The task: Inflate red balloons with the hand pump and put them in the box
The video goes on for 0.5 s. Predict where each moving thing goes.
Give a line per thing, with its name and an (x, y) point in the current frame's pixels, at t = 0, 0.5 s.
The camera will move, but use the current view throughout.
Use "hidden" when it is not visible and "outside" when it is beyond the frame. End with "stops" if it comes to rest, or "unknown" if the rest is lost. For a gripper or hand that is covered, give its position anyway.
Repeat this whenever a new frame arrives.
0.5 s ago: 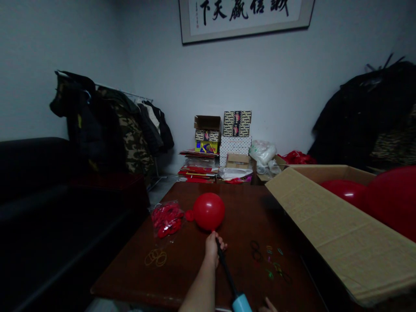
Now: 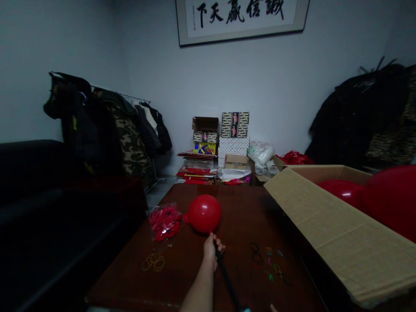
blue and black hand pump: (235, 300) (230, 280)

